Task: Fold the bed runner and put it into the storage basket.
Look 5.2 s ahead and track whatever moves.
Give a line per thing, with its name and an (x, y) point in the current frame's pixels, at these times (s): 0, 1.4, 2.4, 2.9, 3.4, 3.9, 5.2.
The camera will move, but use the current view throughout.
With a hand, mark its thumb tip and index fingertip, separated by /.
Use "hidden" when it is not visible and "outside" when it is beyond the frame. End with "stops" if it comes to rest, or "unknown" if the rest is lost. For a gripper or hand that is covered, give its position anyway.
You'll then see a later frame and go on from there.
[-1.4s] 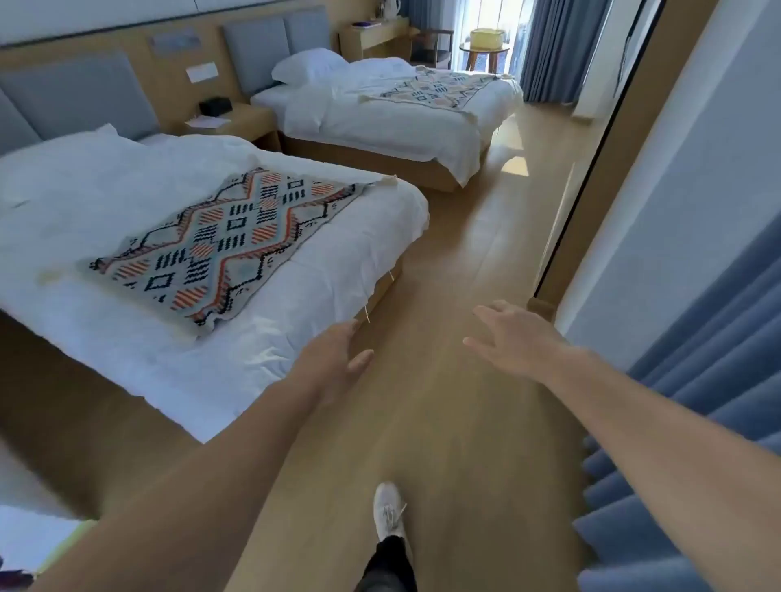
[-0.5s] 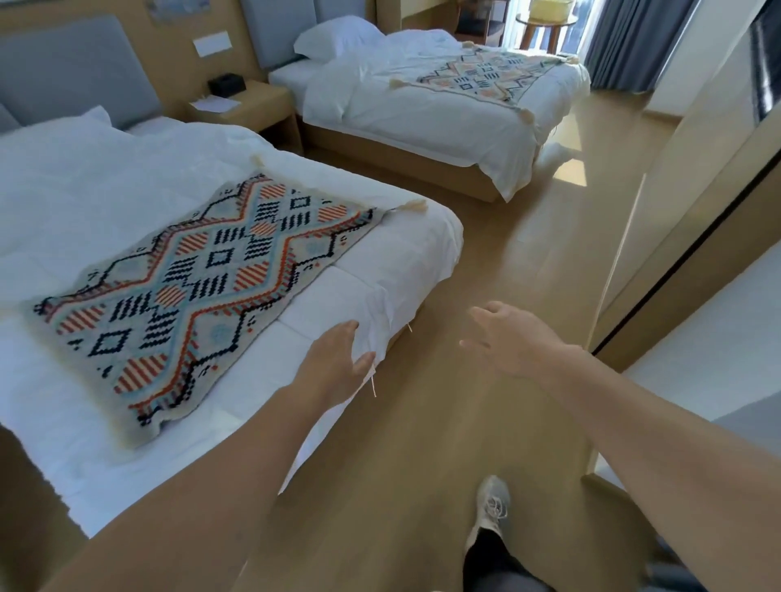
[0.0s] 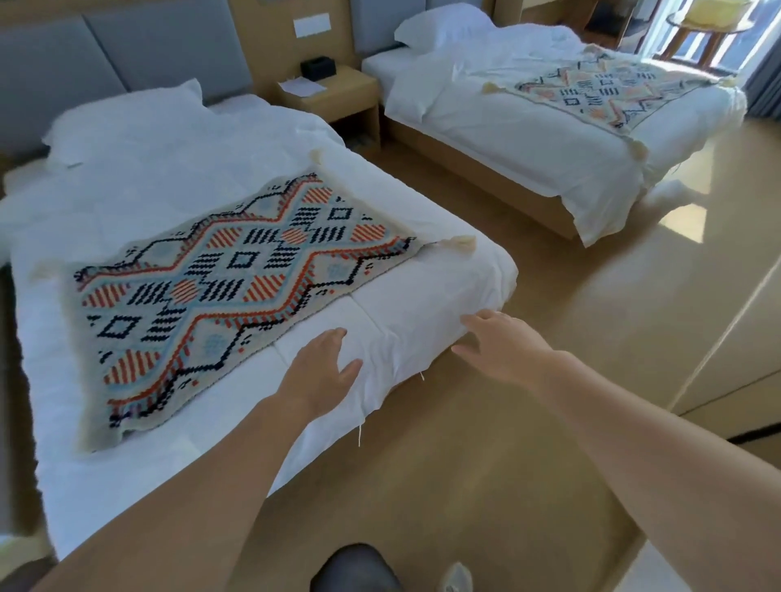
patterned woven bed runner with tassels: (243, 260) (243, 260) (243, 260) (248, 261) (248, 252) (253, 256) (287, 281)
left hand: (358, 357)/(341, 326) (315, 198)/(299, 193) (304, 223)/(289, 216) (306, 231)/(292, 226) (304, 223)/(290, 218) (280, 193)/(282, 188) (347, 253)/(347, 260)
right hand: (453, 344)/(463, 322) (349, 183)/(347, 180) (311, 198)/(310, 188) (311, 179)/(303, 172) (319, 166)/(323, 169) (339, 171)/(335, 176) (418, 208)/(415, 217)

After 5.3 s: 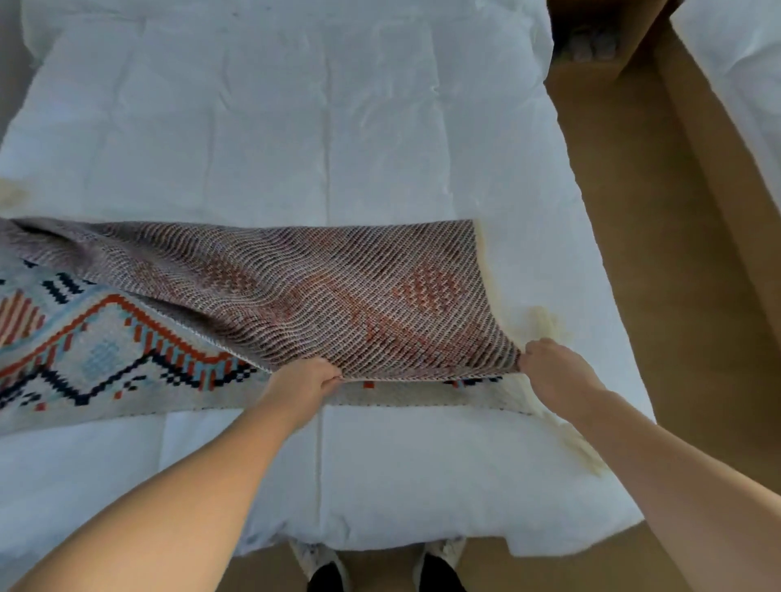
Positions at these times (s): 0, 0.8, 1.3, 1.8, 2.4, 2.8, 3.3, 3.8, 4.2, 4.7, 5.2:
patterned woven bed runner with tassels: (278, 305) (241, 317) (251, 304) (251, 304) (251, 304) (252, 278) (267, 271) (263, 281) (239, 296) (206, 309) (207, 314)
left hand: (338, 372)/(339, 371) (193, 430)/(218, 397) outside outside outside (1, 259)/(5, 220) (26, 225)/(37, 187) (49, 242)/(59, 215) outside/(11, 230) outside outside
right hand: (541, 360)/(524, 364) (462, 389)/(444, 391) (154, 440)/(136, 468) (52, 414)/(19, 441) (66, 294)/(58, 271) (97, 249)/(107, 251) (110, 233)/(113, 221) (91, 259)/(97, 233) (34, 277)/(42, 265) (11, 341)/(10, 347) (29, 406)/(27, 408)

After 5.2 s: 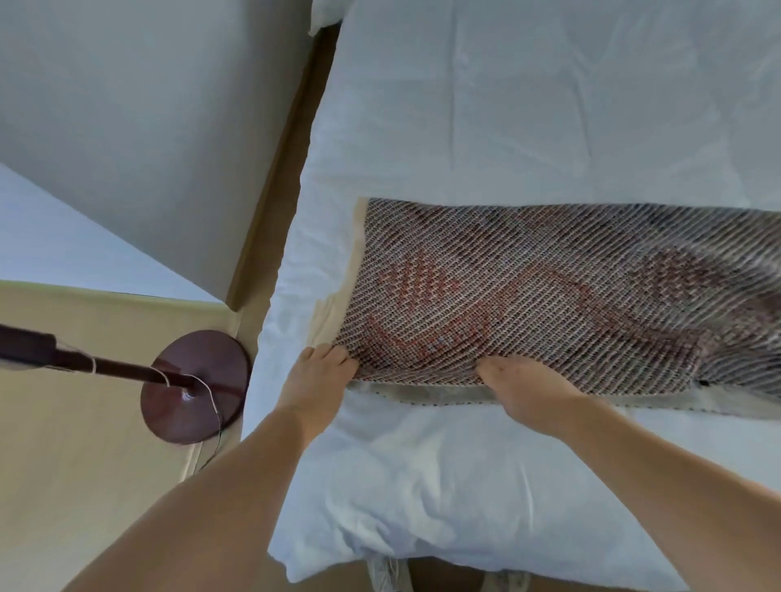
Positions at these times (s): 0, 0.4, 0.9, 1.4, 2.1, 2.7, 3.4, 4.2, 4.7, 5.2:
patterned woven bed runner with tassels: (622, 299) (638, 308) (614, 311) (614, 311) (614, 311) (614, 311) (662, 326) outside outside outside
left hand: (317, 399)/(341, 384) (406, 398)/(423, 350) (577, 394)/(610, 351) (617, 418)/(649, 369) outside outside outside outside outside outside
right hand: (507, 380)/(487, 381) (533, 384)/(513, 346) (732, 382)/(733, 332) (756, 427)/(738, 379) outside outside outside outside outside outside

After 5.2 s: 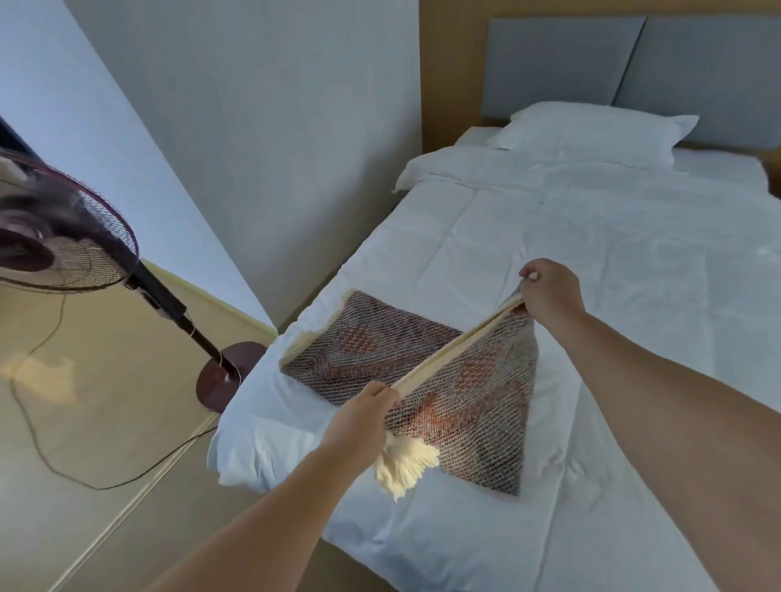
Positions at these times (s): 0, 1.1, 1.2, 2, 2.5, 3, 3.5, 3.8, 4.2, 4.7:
patterned woven bed runner with tassels: (445, 391) (371, 362) (375, 363) (399, 371) (399, 371) (399, 371) (401, 371) (399, 366) (374, 347) (345, 343)
left hand: (375, 412)/(396, 396) (278, 355)/(300, 341) (280, 357)/(302, 344) (335, 347)/(339, 330) (409, 391)/(408, 366) (419, 424)/(416, 399) (469, 438)/(470, 410) (468, 423)/(472, 398) (398, 389)/(407, 368) (303, 350)/(316, 337)
right hand: (533, 275)/(519, 272) (365, 270)/(366, 269) (363, 275)/(364, 275) (351, 310)/(363, 297) (454, 347)/(479, 335) (444, 427)/(471, 418) (487, 356)/(492, 359) (466, 333)/(474, 331) (408, 299)/(421, 291) (346, 284)/(358, 279)

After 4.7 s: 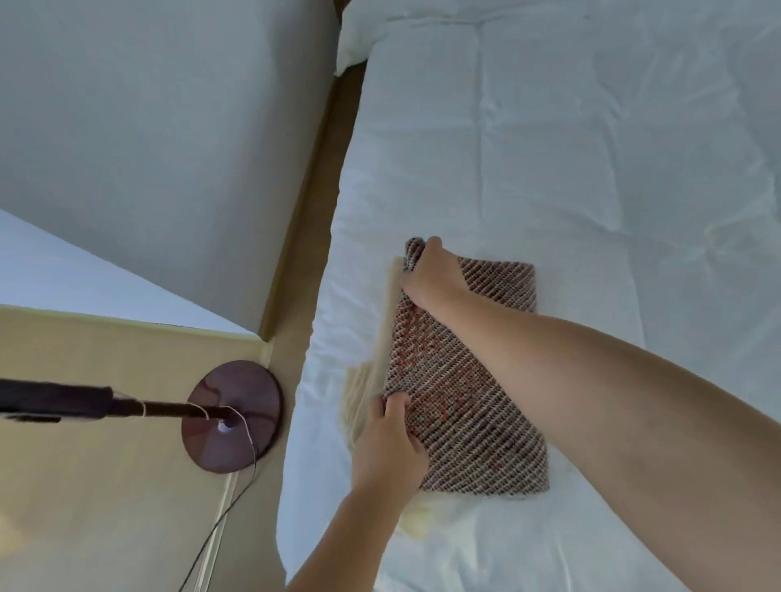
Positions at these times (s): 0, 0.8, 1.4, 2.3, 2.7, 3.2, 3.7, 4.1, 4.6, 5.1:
patterned woven bed runner with tassels: (464, 378) (451, 362) (449, 366) (676, 363) hidden hidden hidden hidden hidden hidden
left hand: (405, 432)/(409, 393) (408, 354)/(379, 322) (406, 338)/(378, 321) (637, 278)/(585, 260) unknown
right hand: (409, 268)/(423, 250) (434, 293)/(459, 263) (469, 392)/(502, 359) outside unknown

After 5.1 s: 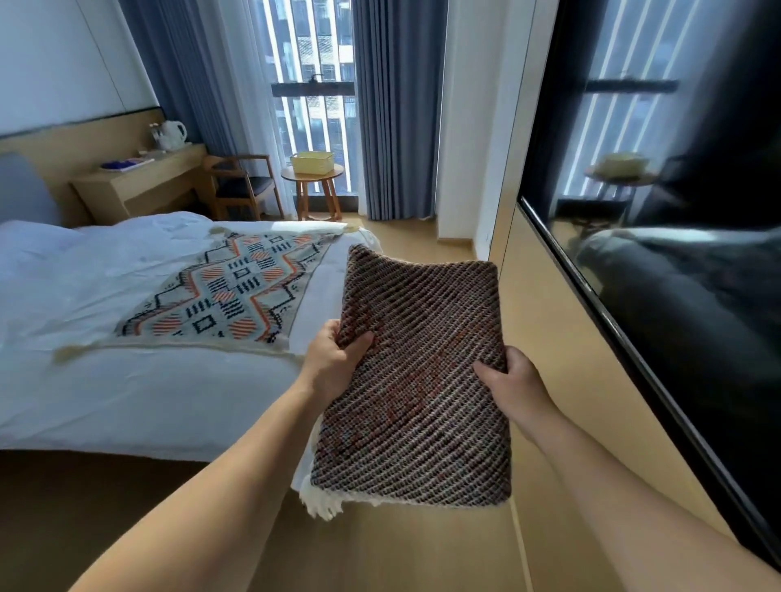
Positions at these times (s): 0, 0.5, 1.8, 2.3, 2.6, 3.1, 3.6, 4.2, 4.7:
patterned woven bed runner with tassels: (417, 376) (413, 257) (408, 143) (399, 124) (402, 122) (397, 116) (374, 113) (357, 118) (348, 116)
left hand: (376, 332)/(361, 326) (387, 233)/(384, 230) (391, 127)/(386, 124) (384, 114)/(381, 110) (389, 112)/(386, 110) (385, 107)/(380, 106) (364, 107)/(361, 104) (348, 111)/(346, 109) (339, 110)/(336, 109)
right hand: (473, 361)/(476, 353) (449, 250)/(453, 248) (426, 134)/(427, 131) (414, 119)/(416, 116) (415, 118)/(415, 114) (408, 110)/(407, 107) (383, 110)/(383, 107) (365, 115)/(364, 112) (354, 114)/(353, 112)

